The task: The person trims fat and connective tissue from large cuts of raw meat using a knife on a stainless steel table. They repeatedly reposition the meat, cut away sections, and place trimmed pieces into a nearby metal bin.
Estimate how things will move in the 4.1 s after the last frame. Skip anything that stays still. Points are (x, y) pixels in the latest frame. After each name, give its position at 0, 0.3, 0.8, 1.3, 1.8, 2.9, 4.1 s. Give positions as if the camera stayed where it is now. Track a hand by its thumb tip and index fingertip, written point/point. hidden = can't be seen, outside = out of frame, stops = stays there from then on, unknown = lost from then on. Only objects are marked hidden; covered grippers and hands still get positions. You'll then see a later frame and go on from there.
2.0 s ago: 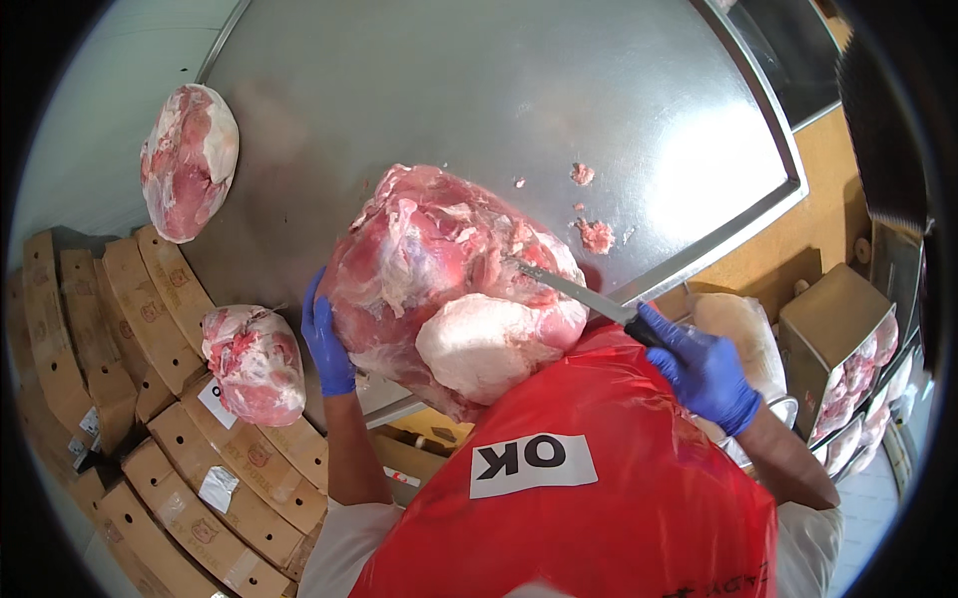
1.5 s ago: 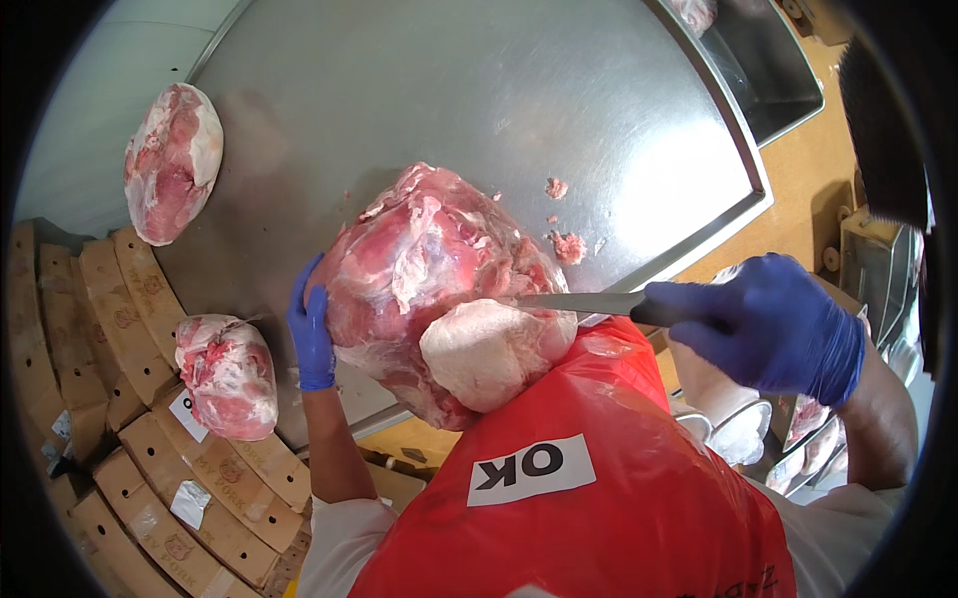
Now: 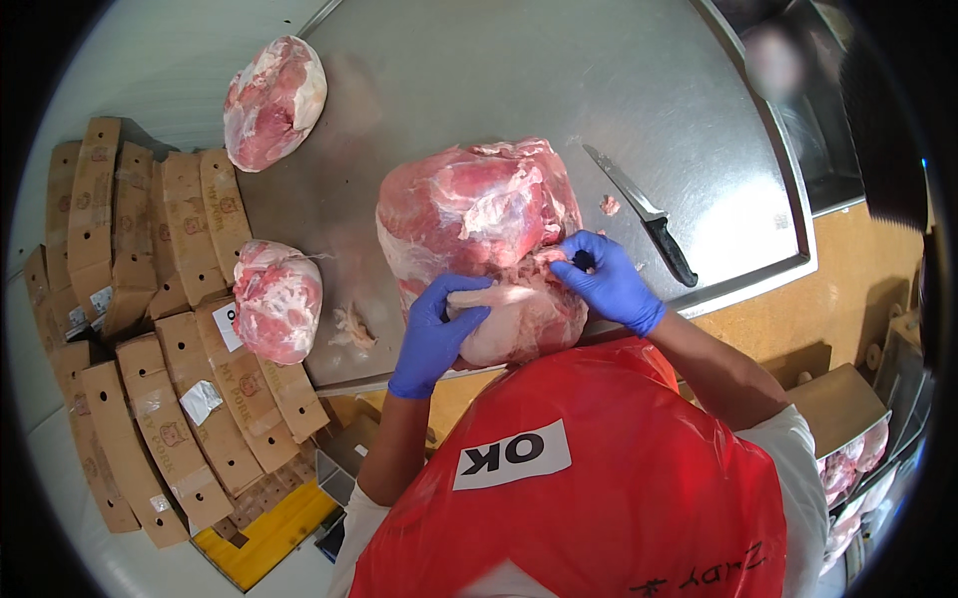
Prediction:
large boneless pork leg with skin flap: (479, 247) (482, 249) (480, 249) (481, 248) (478, 245) (478, 242) (498, 253)
small pink meat trimming: (551, 259) (591, 238) (581, 243) (568, 249) (554, 257) (561, 305) (656, 268)
left hand: (484, 311)/(480, 285) (470, 329)/(470, 305) (469, 343)/(476, 322) (476, 349)/(489, 334) (489, 324)/(491, 298) (483, 318)/(484, 305) (344, 323)/(331, 313)
right hand: (553, 267)/(556, 262) (594, 246)/(594, 247) (571, 273)/(571, 266) (528, 267)/(526, 265) (572, 237)/(548, 222) (551, 280)/(529, 270) (659, 246)/(645, 245)

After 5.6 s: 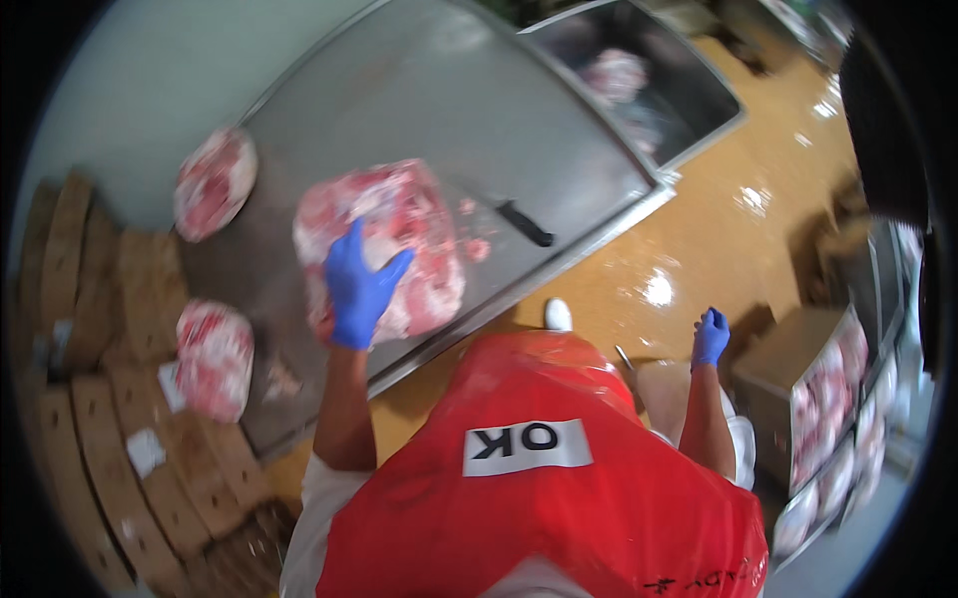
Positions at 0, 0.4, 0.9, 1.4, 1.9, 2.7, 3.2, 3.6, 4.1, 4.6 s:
large boneless pork leg with skin flap: (382, 250) (392, 260) (393, 263) (395, 257) (396, 251) (389, 252) (398, 245) stops
black-handled knife: (506, 211) (506, 211) (516, 229) (551, 257) (516, 271) (499, 234) (481, 206) (477, 195) (488, 201) (532, 211)
left hand: (400, 258)/(361, 224) (416, 270)/(371, 255) (394, 278)/(357, 266) (378, 289)/(341, 280) (377, 282)/(340, 272) (383, 285)/(347, 273) (379, 261)/(341, 247) (383, 253)/(349, 233) (381, 260)/(349, 240) (367, 260)/(342, 238)
right hand: (706, 312)/(705, 308) (549, 244)/(551, 217) (557, 247)/(557, 235) (588, 268)/(583, 254) (553, 287)/(533, 262) (500, 258)/(466, 233) (437, 253)/(401, 248) (400, 240)/(382, 232) (407, 222)/(380, 218) (530, 214)/(490, 205)

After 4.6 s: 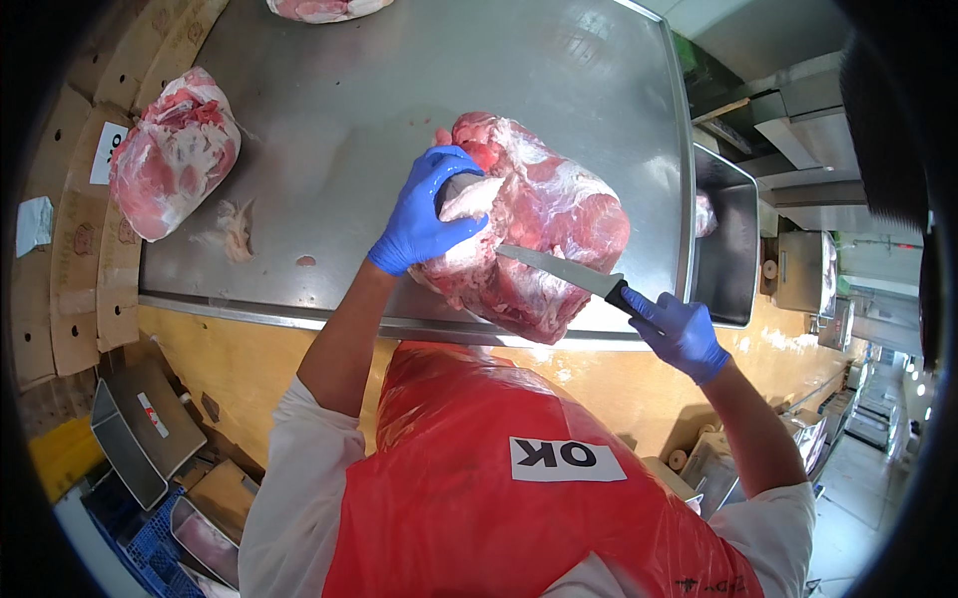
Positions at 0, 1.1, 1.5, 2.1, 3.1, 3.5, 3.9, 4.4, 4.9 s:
large boneless pork leg with skin flap: (521, 226) (530, 230) (529, 229) (523, 232) (537, 256) (534, 250) (538, 238) stops
black-handled knife: (593, 281) (599, 300) (576, 273) (592, 252) (605, 316) (575, 295) (602, 298) (600, 297) (614, 239)
left hand: (480, 218)/(477, 173) (493, 215)/(488, 174) (504, 218)/(500, 178) (509, 233)/(498, 190) (510, 233)/(505, 195) (515, 243)/(505, 202) (496, 229)/(488, 186) (487, 218)/(473, 180) (487, 215)/(473, 175)
right hand: (637, 322)/(627, 293) (630, 335)/(626, 300) (637, 279)/(653, 270) (647, 282)/(636, 252) (655, 353)/(646, 321) (633, 340)/(631, 300) (636, 348)/(628, 301) (611, 343)/(626, 306) (618, 280)/(634, 246)

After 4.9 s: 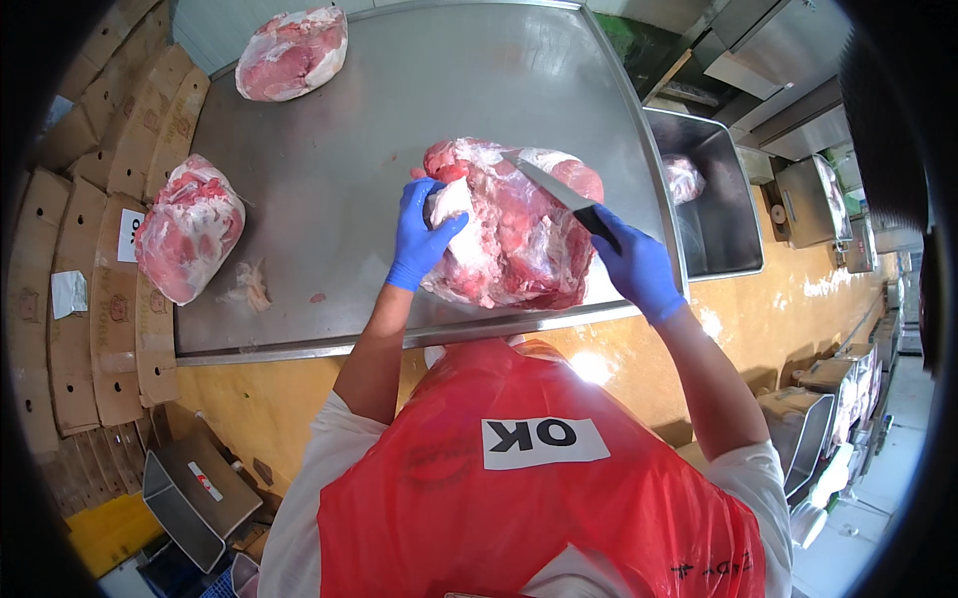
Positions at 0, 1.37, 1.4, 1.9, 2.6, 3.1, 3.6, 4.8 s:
black-handled knife: (569, 199) (568, 186) (568, 186) (568, 186) (568, 186) (568, 186) (568, 186) (615, 314)
left hand: (463, 217)/(443, 187) (466, 219)/(444, 190) (469, 219)/(444, 190) (466, 211)/(446, 188) (470, 218)/(449, 204) (476, 217)/(450, 201) (485, 221)/(460, 211) (480, 217)/(458, 197)
right hand: (596, 241)/(601, 207) (632, 193)/(631, 199) (632, 202)/(630, 208) (624, 233)/(623, 230) (508, 257)/(506, 240) (525, 294)/(526, 279) (518, 260)/(523, 262) (637, 368)/(647, 331)

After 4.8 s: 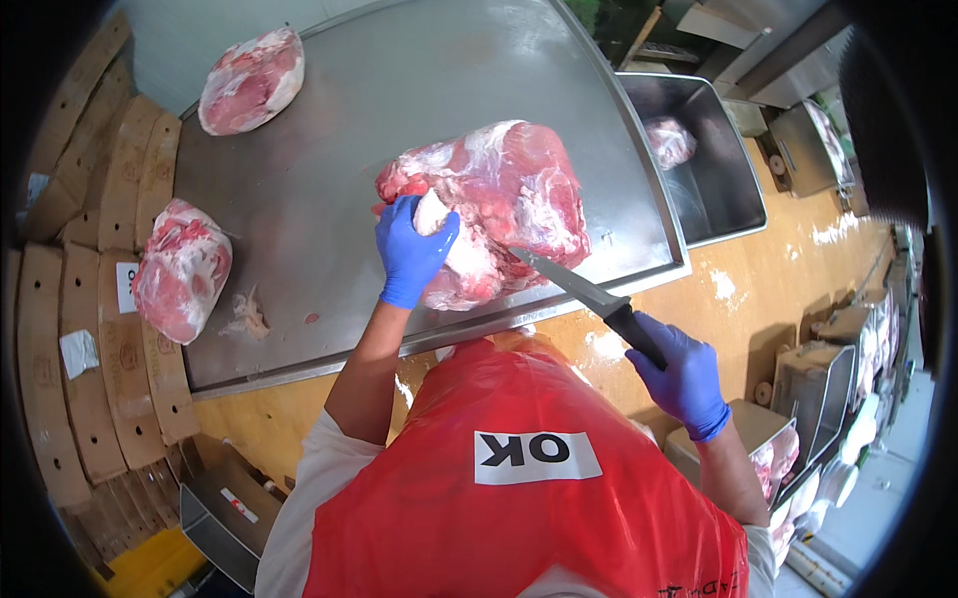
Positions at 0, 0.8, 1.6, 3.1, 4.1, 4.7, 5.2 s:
large boneless pork leg with skin flap: (486, 209) (478, 203) (484, 199) (489, 196) (494, 205) (480, 187) (477, 190)
black-handled knife: (600, 302) (539, 245) (602, 297) (557, 294) (591, 255) (541, 287) (571, 293)
left hand: (452, 215)/(427, 198) (456, 233)/(438, 215) (452, 228)/(436, 224) (455, 240)/(440, 228) (463, 243)/(447, 234) (452, 223)/(441, 220) (433, 213)/(420, 210)
right hand: (635, 354)/(641, 313) (612, 286)/(595, 251) (627, 346)/(630, 307) (567, 341)/(569, 308) (616, 275)/(597, 266) (543, 337)/(551, 302) (582, 335)/(579, 306)

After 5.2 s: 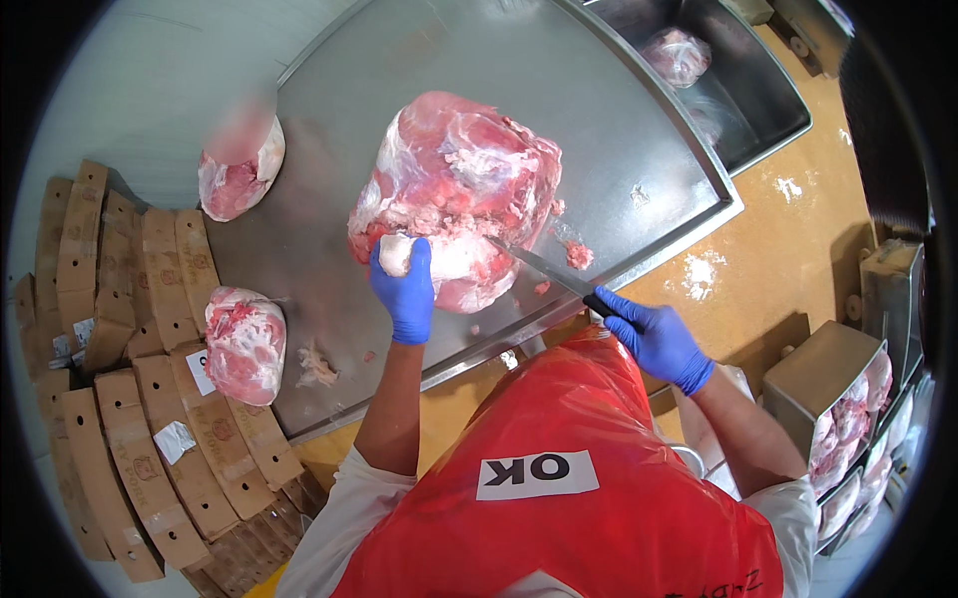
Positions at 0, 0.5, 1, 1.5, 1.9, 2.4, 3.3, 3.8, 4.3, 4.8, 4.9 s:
black-handled knife: (576, 287) (557, 234) (548, 272) (558, 270) (559, 225) (539, 238) (601, 197) (591, 194) stops
left hand: (419, 240)/(408, 240) (437, 245)/(420, 241) (441, 233)/(426, 232) (414, 226)/(401, 221) (427, 232)/(414, 230) (417, 230)/(409, 230) (425, 221)/(415, 217) (435, 227)/(427, 223) (437, 228)/(426, 224) (425, 229)/(413, 226) (424, 228)/(411, 225)
right hand: (609, 325)/(598, 293) (598, 236)/(593, 238) (570, 315)/(571, 276) (581, 307)/(577, 269) (598, 246)/(583, 226) (566, 268)/(553, 243) (612, 219)/(612, 192) (476, 217)/(491, 222) (503, 129)/(515, 138) (601, 226)/(610, 203) (600, 226)/(609, 206)

